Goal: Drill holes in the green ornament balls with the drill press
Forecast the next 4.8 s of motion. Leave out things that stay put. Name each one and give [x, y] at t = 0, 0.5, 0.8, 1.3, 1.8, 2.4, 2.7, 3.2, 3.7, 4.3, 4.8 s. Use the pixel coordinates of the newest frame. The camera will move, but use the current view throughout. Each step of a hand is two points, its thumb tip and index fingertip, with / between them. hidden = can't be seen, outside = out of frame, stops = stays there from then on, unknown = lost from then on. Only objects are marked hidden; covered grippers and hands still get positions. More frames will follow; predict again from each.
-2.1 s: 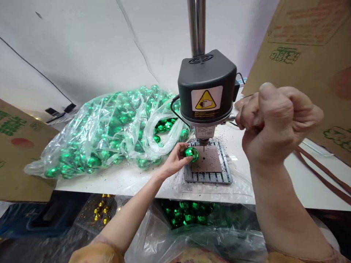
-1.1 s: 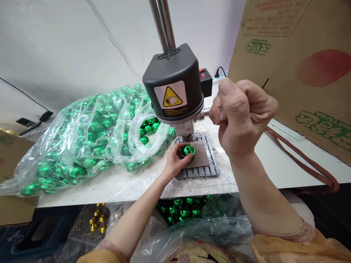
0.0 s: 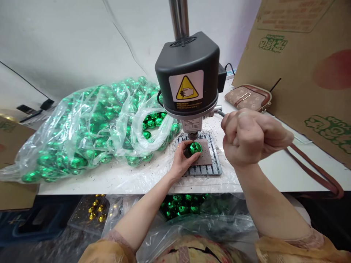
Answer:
drill press feed lever: [222, 114] [221, 117] [222, 119] [221, 112] [217, 109] [220, 108] [222, 111] [225, 109] [223, 109] [223, 113] [222, 116]
green ornament ball: [195, 149] [196, 149] [195, 150] [189, 202] hidden hidden hidden hidden hidden hidden hidden
green ornament ball: hidden hidden hidden hidden hidden [155, 121] [179, 141] [190, 146] [195, 149] stops
left hand: [200, 153]/[193, 143] [200, 153]/[193, 143] [200, 153]/[193, 143] [196, 211]/[194, 199] [156, 128]/[159, 122] [161, 121]/[158, 118] [178, 141]/[175, 135] [193, 148]/[187, 140] [200, 154]/[194, 142] stops
right hand: [235, 118]/[255, 142] [230, 134]/[247, 150] [228, 134]/[244, 151] [241, 65]/[246, 105] [247, 66]/[247, 110] [244, 67]/[246, 111] [243, 67]/[247, 112] [251, 66]/[247, 112] [247, 70]/[246, 112] [238, 117]/[251, 143] [230, 133]/[249, 151]

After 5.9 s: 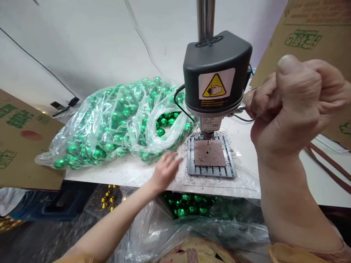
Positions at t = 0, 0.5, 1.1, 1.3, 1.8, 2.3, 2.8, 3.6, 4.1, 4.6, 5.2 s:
drill press feed lever: [244, 108] [246, 107] [248, 109] [250, 109] [251, 107] [252, 108] [251, 108] [246, 112] [243, 115] [244, 112] [243, 108]
green ornament ball: hidden [166, 125] [193, 143] [197, 141] [204, 144] [208, 148] [208, 149] [209, 149] [208, 149] [209, 149] [197, 175]
left hand: [177, 164]/[183, 159] [167, 130]/[168, 124] [189, 135]/[188, 136] [195, 137]/[192, 132] [205, 145]/[200, 137] [212, 154]/[206, 142] [214, 154]/[206, 142] [214, 154]/[206, 143] [214, 154]/[206, 143] [214, 154]/[206, 143] [205, 183]/[194, 170]
right hand: [283, 62]/[281, 105] [280, 65]/[274, 108] [284, 67]/[279, 113] [285, 69]/[279, 115] [285, 65]/[280, 114] [284, 66]/[281, 114] [279, 62]/[279, 111] [275, 106]/[283, 138] [257, 124]/[276, 148] [268, 104]/[277, 138] [281, 55]/[282, 100]

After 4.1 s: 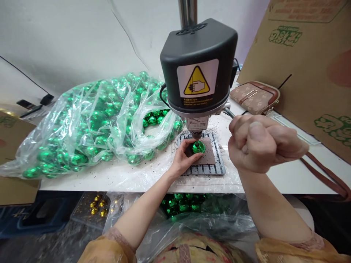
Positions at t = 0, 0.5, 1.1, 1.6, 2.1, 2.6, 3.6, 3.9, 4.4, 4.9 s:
drill press feed lever: [230, 115] [231, 112] [230, 108] [228, 114] [230, 117] [231, 117] [227, 112] [227, 107] stops
green ornament ball: [198, 148] [198, 148] [188, 175] [180, 197] [174, 207] [170, 217] hidden hidden hidden hidden
left hand: [203, 153]/[196, 142] [204, 154]/[196, 142] [195, 183]/[184, 171] [191, 205]/[176, 192] [183, 214]/[172, 206] [176, 220]/[169, 216] [154, 145]/[160, 141] [165, 117]/[163, 114] [160, 120]/[159, 115] [164, 122]/[163, 115]
right hand: [244, 125]/[263, 149] [256, 103]/[264, 139] [271, 45]/[271, 99] [275, 44]/[278, 91] [278, 46]/[271, 100] [271, 56]/[270, 97] [267, 57]/[263, 105] [264, 55]/[260, 106] stops

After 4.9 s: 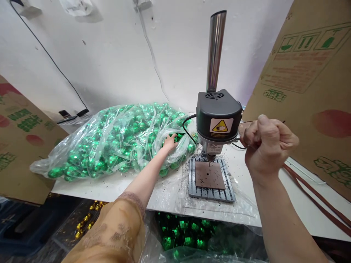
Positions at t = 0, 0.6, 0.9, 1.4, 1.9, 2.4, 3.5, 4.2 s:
green ornament ball: [177, 138] [195, 160] [202, 163] [208, 168] [208, 169] [210, 169] [210, 171] [207, 171]
left hand: [179, 143]/[179, 137] [196, 157]/[191, 150] [206, 166]/[200, 155] [212, 175]/[206, 161] [213, 175]/[207, 163] [216, 174]/[209, 163] [216, 175]/[208, 164] [214, 175]/[204, 166]
right hand: [258, 117]/[259, 142] [263, 118]/[262, 143] [266, 119]/[262, 143] [271, 118]/[264, 142] [265, 117]/[263, 142] [263, 122]/[263, 146] [250, 152]/[263, 170] [258, 122]/[261, 147]

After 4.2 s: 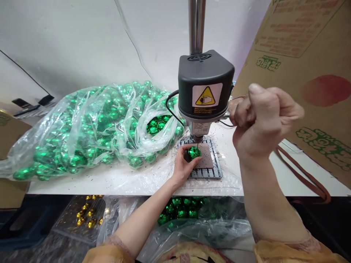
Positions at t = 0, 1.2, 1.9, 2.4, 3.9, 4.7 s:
drill press feed lever: [230, 115] [228, 115] [231, 115] [233, 115] [228, 119] [229, 123]
green ornament ball: hidden hidden [185, 148] [191, 149] [197, 152] [198, 153]
right hand: [251, 90]/[252, 122] [255, 87]/[252, 122] [255, 89]/[252, 123] [257, 87]/[252, 122] [246, 120]/[256, 143] [237, 134]/[250, 153]

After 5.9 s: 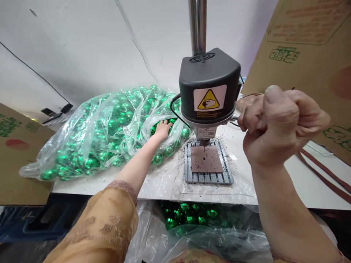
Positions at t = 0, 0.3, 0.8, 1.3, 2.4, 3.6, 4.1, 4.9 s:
green ornament ball: hidden hidden [188, 145] [198, 152] [205, 155] [205, 155] hidden hidden
left hand: [169, 132]/[173, 126] [169, 132]/[170, 127] [187, 142]/[186, 135] [201, 154]/[197, 144] [211, 162]/[204, 148] [211, 160]/[204, 148] [202, 244]/[203, 220] [167, 128]/[166, 124]
right hand: [269, 89]/[266, 129] [268, 90]/[264, 128] [269, 91]/[264, 128] [272, 89]/[267, 127] [263, 119]/[271, 146] [261, 107]/[265, 140] [263, 70]/[268, 110] [270, 72]/[266, 113]

